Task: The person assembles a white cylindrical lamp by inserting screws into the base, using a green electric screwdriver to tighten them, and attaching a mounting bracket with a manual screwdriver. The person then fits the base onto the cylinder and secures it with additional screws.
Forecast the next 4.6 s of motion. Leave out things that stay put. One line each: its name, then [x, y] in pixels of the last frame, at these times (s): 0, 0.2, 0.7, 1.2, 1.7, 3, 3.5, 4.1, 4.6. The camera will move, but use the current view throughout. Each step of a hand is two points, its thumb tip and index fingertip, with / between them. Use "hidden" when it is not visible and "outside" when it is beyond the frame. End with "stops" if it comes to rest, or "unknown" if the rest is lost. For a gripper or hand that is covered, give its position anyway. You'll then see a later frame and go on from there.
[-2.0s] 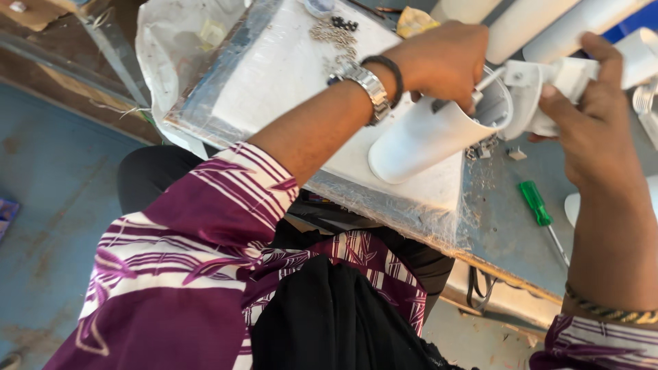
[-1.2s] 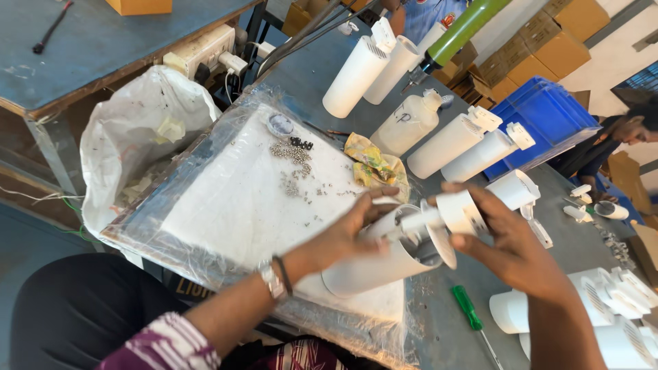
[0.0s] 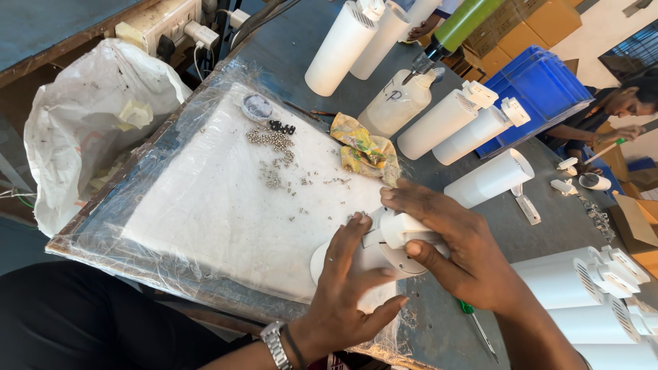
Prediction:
white vented cap with mounting bracket: [403, 236] [399, 230] [395, 243] [383, 240] [370, 249] [389, 245] [379, 245] [372, 244] [361, 248]
left hand: [407, 284]/[389, 239] [405, 273]/[396, 232] [381, 285]/[383, 240] [376, 293]/[368, 240] [377, 285]/[364, 238] [397, 295]/[377, 249] [390, 297]/[369, 252] [383, 302]/[373, 265] [373, 300]/[357, 266]
right hand: [406, 242]/[394, 198] [397, 231]/[390, 184] [398, 223]/[369, 201] [407, 213]/[388, 187] [393, 234]/[375, 235] [417, 204]/[391, 213] [405, 168]/[387, 192] [417, 171]/[391, 180] [407, 172]/[383, 179]

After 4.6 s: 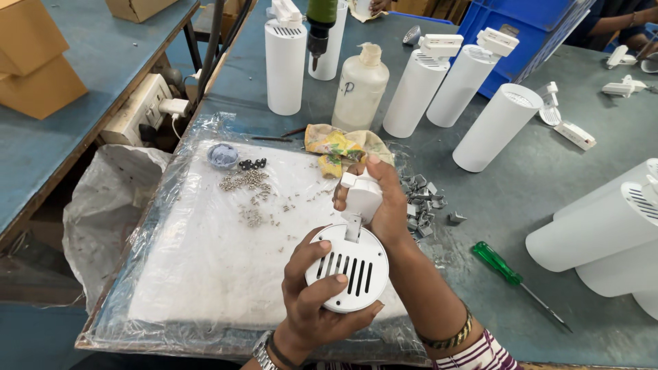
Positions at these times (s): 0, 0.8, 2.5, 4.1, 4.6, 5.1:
white cylindrical lamp housing: [344, 277] [344, 268] [370, 250] [375, 243] [371, 249] [363, 251]
white vented cap with mounting bracket: [350, 255] [352, 243] [374, 215] [383, 217] [381, 224] [371, 224]
green electric screwdriver: [321, 16] [321, 16] hidden hidden [418, 146] [463, 156]
left hand: [379, 304]/[338, 279] [384, 294]/[341, 265] [401, 277]/[380, 236] [405, 258]/[385, 225] [402, 271]/[375, 232] [396, 277]/[371, 243]
right hand: [377, 160]/[358, 175] [384, 144]/[354, 161] [391, 268]/[385, 255] unknown

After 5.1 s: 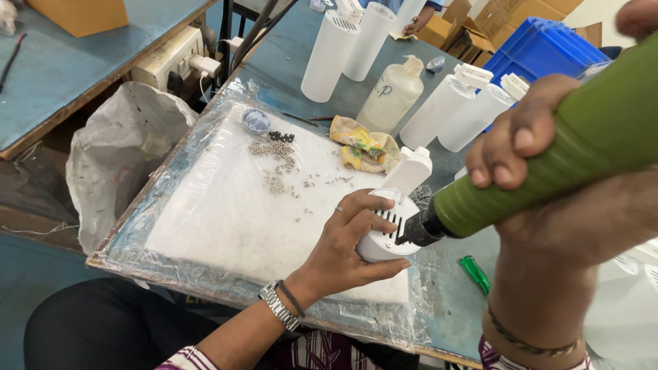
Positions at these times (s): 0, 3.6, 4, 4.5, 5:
white cylindrical lamp housing: [378, 238] [363, 234] stops
white vented cap with mounting bracket: [397, 214] [394, 200] stops
green electric screwdriver: [560, 149] [473, 223] [469, 202] [490, 210] [521, 208]
left hand: [404, 267]/[390, 233] [396, 195]/[398, 186] [319, 208]/[320, 204] [295, 213]/[292, 209] [293, 209]/[290, 205]
right hand: outside/[553, 144] [501, 185]/[484, 200] [491, 154]/[478, 171] [529, 159]/[498, 160] [580, 200]/[529, 173]

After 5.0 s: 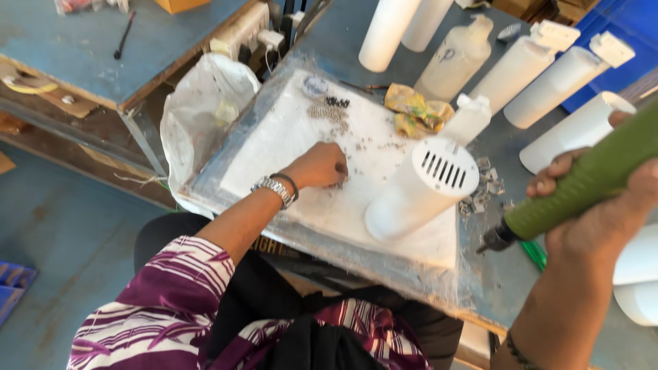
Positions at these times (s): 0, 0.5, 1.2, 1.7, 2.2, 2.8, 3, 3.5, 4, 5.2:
white cylindrical lamp housing: [413, 197] [413, 197] [413, 197] [414, 204] [415, 206] [414, 208] [413, 210] [415, 216] [415, 214] [409, 211]
white vented cap with mounting bracket: [449, 159] [449, 159] [449, 159] [450, 170] [450, 170] [445, 175] [444, 176] [442, 182] [444, 179] [447, 171]
green electric screwdriver: [586, 185] [557, 221] [636, 219] [657, 66] [637, 58] outside outside outside outside [552, 217]
small metal screw: hidden hidden [332, 169] [422, 165] [424, 164] [425, 156] hidden hidden hidden hidden
left hand: [348, 179]/[345, 176] [328, 184]/[330, 183] [346, 174]/[343, 173] [425, 176]/[409, 163] [437, 178]/[419, 166] [445, 193]/[425, 158] [444, 193]/[423, 164] [438, 195]/[419, 142] [444, 190]/[421, 140] [317, 205]/[326, 202]
right hand: [657, 176]/[600, 149] [598, 202]/[572, 203] outside outside/[619, 84] outside/[599, 73] outside outside outside outside [595, 183]/[589, 195]

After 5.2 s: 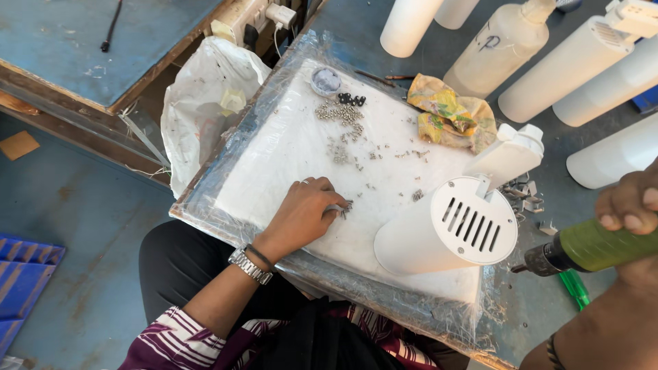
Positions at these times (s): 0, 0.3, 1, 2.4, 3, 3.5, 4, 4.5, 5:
white cylindrical lamp housing: [427, 236] [427, 236] [427, 236] [423, 244] [421, 243] [446, 259] [437, 247] [425, 245] [423, 242]
white vented cap with mounting bracket: [477, 209] [477, 209] [477, 209] [481, 201] [478, 204] [495, 219] [485, 213] [479, 210] [476, 208]
green electric screwdriver: [601, 245] [592, 254] outside outside outside outside outside outside outside
left hand: [325, 213]/[335, 210] [335, 223]/[338, 212] [475, 245]/[459, 221] [504, 244]/[479, 213] [504, 262]/[487, 199] [497, 263]/[509, 198] [495, 252]/[502, 191] [493, 250]/[500, 182] [488, 249]/[493, 189]
right hand: outside/[655, 224] outside/[655, 221] outside outside unknown

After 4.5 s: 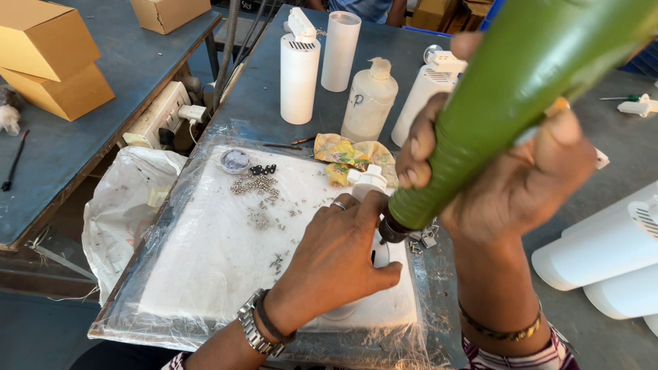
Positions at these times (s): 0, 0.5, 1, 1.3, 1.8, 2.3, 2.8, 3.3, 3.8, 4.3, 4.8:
white cylindrical lamp housing: [352, 280] [352, 278] [352, 280] [352, 281] [354, 275] [343, 264] [347, 264] [356, 262] [338, 262] [366, 274] [570, 180]
white vented cap with mounting bracket: [370, 234] [369, 233] [367, 233] [368, 236] [369, 243] [351, 240] [358, 241] [368, 243] [342, 248] [372, 250] [614, 140]
green electric screwdriver: [493, 98] [518, 97] [506, 88] [524, 107] [528, 165] [570, 111] [424, 42] stops
left hand: [395, 265]/[380, 206] [392, 265]/[379, 213] [391, 262]/[377, 214] [385, 268]/[375, 219] [393, 274]/[384, 224] [395, 277]/[367, 230] [378, 313]/[324, 205] [375, 299]/[355, 219] [340, 311]/[329, 241] [299, 290]/[302, 256] [321, 309]/[323, 285]
right hand: [614, 136]/[464, 90] [618, 123]/[464, 85] [625, 120]/[447, 64] outside/[466, 105] [652, 200]/[497, 152] outside/[534, 68] [397, 169]/[450, 109] [429, 209]/[396, 181] [368, 280]/[353, 263] [337, 313]/[392, 244] [533, 169]/[652, 163]

